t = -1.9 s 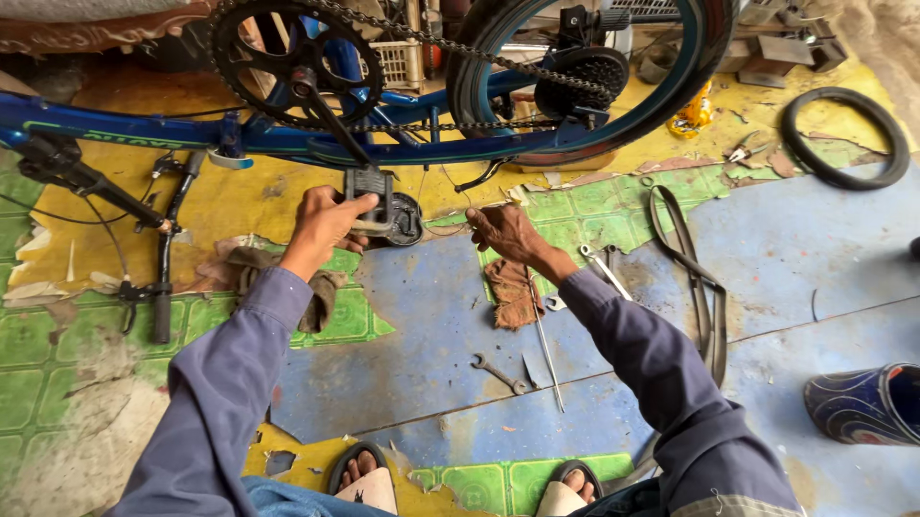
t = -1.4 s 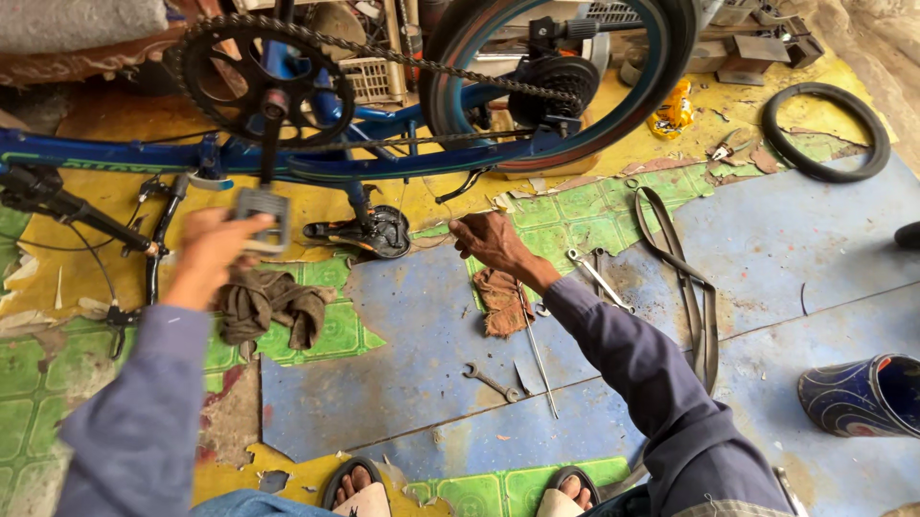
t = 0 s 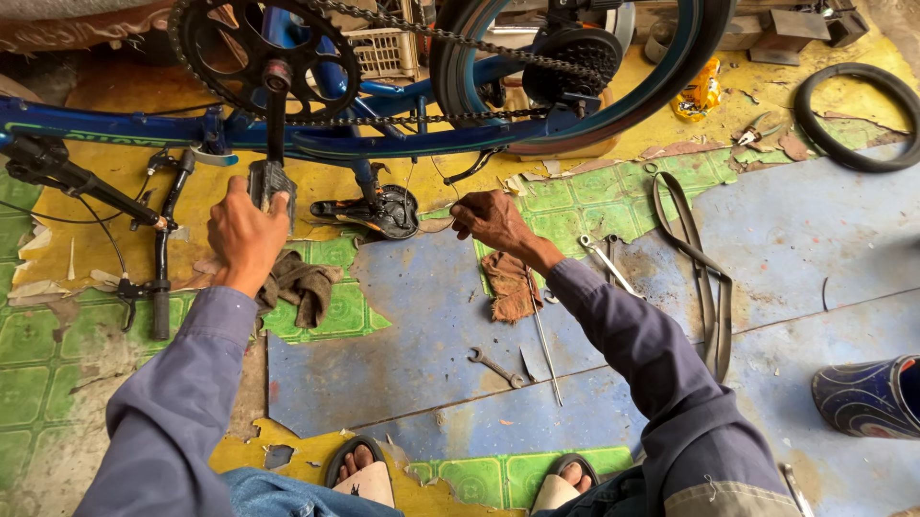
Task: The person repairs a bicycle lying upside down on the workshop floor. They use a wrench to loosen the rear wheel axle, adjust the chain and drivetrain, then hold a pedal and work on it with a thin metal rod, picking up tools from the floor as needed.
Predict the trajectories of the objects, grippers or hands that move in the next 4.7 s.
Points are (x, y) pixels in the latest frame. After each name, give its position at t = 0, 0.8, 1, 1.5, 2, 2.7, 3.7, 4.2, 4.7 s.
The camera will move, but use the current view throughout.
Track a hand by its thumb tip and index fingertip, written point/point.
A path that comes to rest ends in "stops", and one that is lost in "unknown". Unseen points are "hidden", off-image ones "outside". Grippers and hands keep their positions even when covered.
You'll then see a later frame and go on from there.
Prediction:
black bicycle pedal: (272, 194) (318, 198) stops
left hand: (290, 193)/(252, 183) (330, 189)/(305, 194) (331, 189)/(304, 195) (330, 192)/(306, 196) stops
right hand: (446, 204)/(450, 217) (453, 195)/(456, 220) (455, 194)/(459, 221) (458, 194)/(462, 223) (465, 197)/(467, 224) (467, 200)/(470, 227) (479, 249)/(492, 256) stops

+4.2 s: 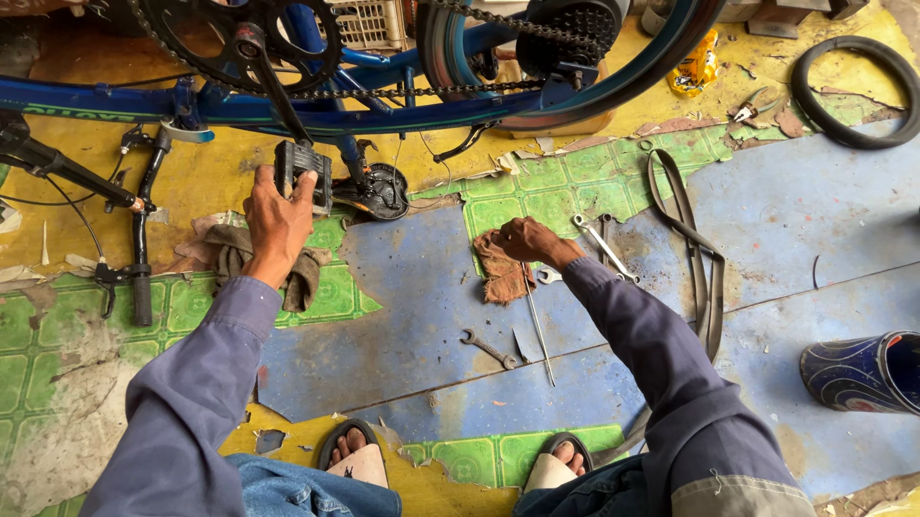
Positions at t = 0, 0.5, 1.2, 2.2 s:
right hand: (471, 231)/(490, 242) (471, 228)/(491, 236) (484, 231)/(512, 248) (480, 232)/(492, 236)

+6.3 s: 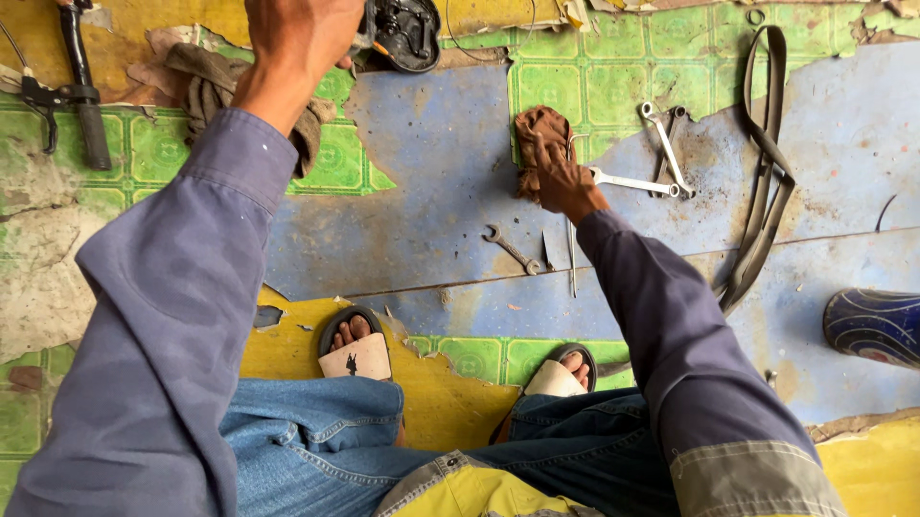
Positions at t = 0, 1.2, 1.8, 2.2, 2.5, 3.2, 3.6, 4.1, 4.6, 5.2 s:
black bicycle pedal: (359, 20) outside outside outside outside outside outside stops
thin metal rod: (571, 251) (526, 226) (523, 186) (521, 154) (509, 147) (467, 125) (445, 110) (429, 103) stops
reddish-brown rag: (542, 148) (603, 171) stops
right hand: (539, 182)/(528, 110) (538, 233)/(535, 216) (564, 199)/(562, 198) (527, 157)/(518, 151) (475, 168)/(448, 159) (471, 134)/(452, 92) (447, 120)/(427, 83) (427, 112)/(410, 76) stops

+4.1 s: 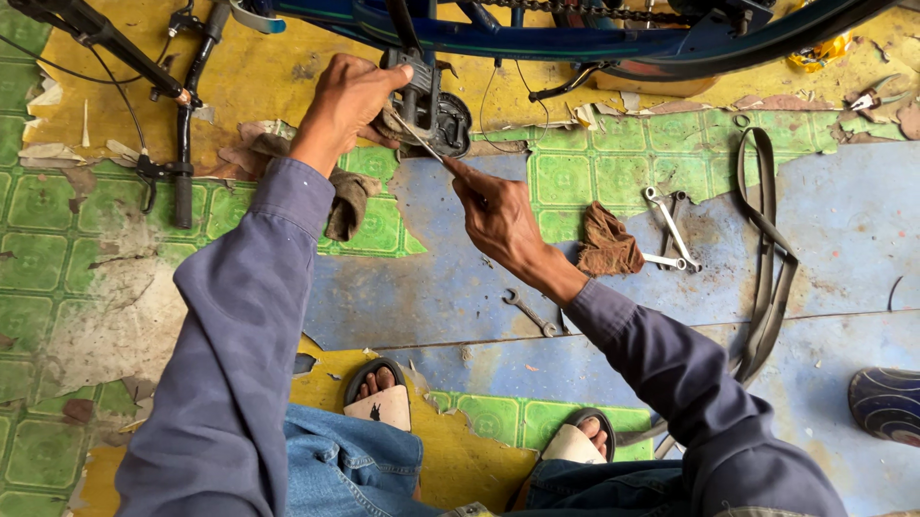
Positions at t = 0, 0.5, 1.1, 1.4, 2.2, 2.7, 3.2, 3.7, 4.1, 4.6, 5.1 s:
left hand: (405, 67)/(395, 95) (399, 66)/(381, 96) (403, 63)/(373, 96) (403, 65)/(380, 98) (402, 63)/(373, 98) (404, 63)/(374, 95) (406, 66)/(366, 98) (408, 67)/(369, 100) (411, 63)/(378, 85) (410, 68)/(367, 100) (410, 67)/(367, 99)
right hand: (462, 188)/(449, 162) (464, 189)/(451, 162) (466, 189)/(454, 165) (463, 189)/(449, 163) (452, 181)/(440, 155) (471, 194)/(460, 170) (477, 200)/(460, 174) (460, 194)/(445, 177) (464, 198)/(450, 174) (466, 198)/(450, 170) (459, 192)/(444, 169)

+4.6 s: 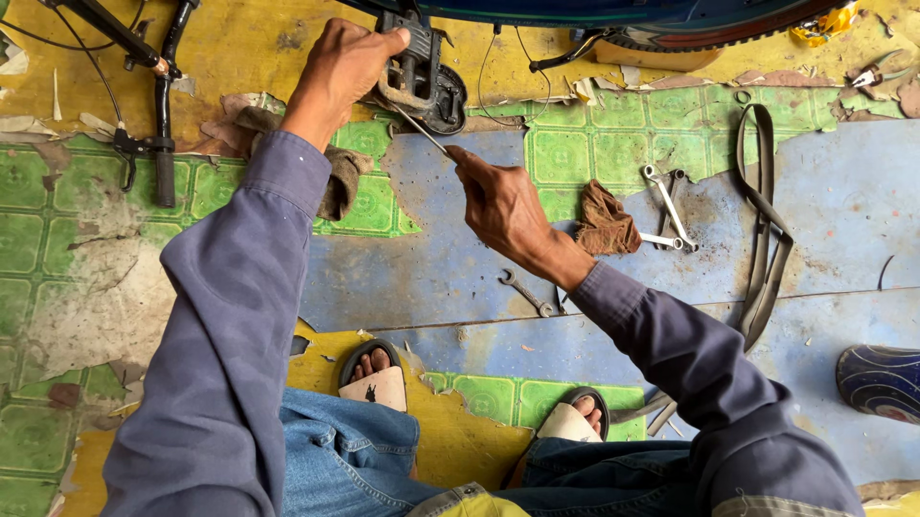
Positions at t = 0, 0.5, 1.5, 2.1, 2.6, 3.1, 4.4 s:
black bicycle pedal: (408, 60) (408, 62) (418, 64) (424, 66) stops
thin metal rod: (466, 167) (463, 163) (464, 140) (483, 178) (499, 190) (520, 169) (530, 163)
left hand: (405, 33)/(359, 68) (404, 32)/(359, 67) (411, 34)/(410, 62) (434, 45)/(429, 50) (411, 19)/(433, 42) stops
right hand: (464, 174)/(447, 144) (457, 167)/(441, 142) (474, 160)/(461, 138) (486, 190)/(472, 153) (495, 193)/(486, 163) (508, 170)/(495, 135) (516, 158)/(498, 128)

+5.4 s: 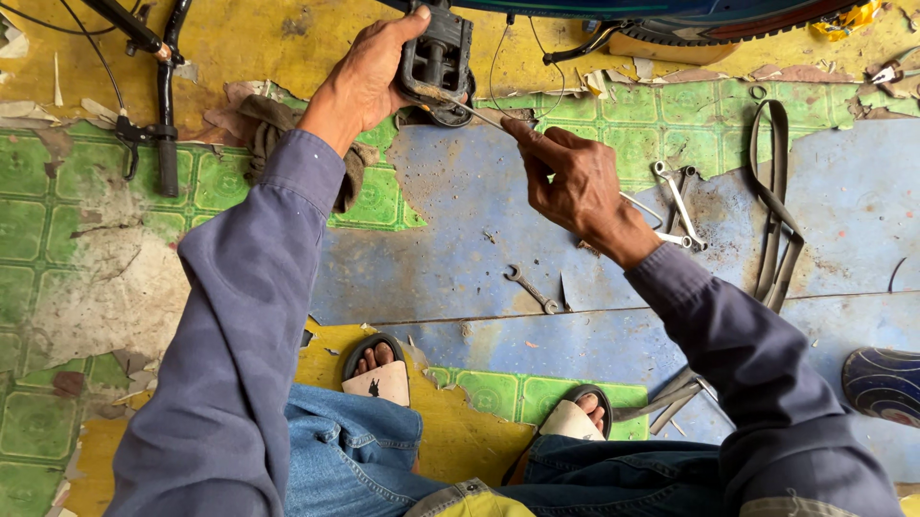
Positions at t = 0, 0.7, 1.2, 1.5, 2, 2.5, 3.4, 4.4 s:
thin metal rod: (546, 154) (545, 147) (554, 153) (540, 145) (541, 155) (523, 174) (478, 169) (469, 193)
left hand: (422, 12)/(444, 33) (422, 10)/(445, 25) (423, 15)/(445, 30) (425, 13)/(446, 25) (424, 15)/(447, 28) (426, 16)/(449, 30) (424, 14)/(447, 35) (427, 20)/(455, 52)
right hand: (529, 149)/(502, 116) (523, 145)/(496, 110) (533, 150)/(506, 116) (518, 139)/(490, 106) (525, 150)/(500, 116) (510, 160)/(488, 125) (485, 180)/(465, 149) (467, 200)/(455, 179)

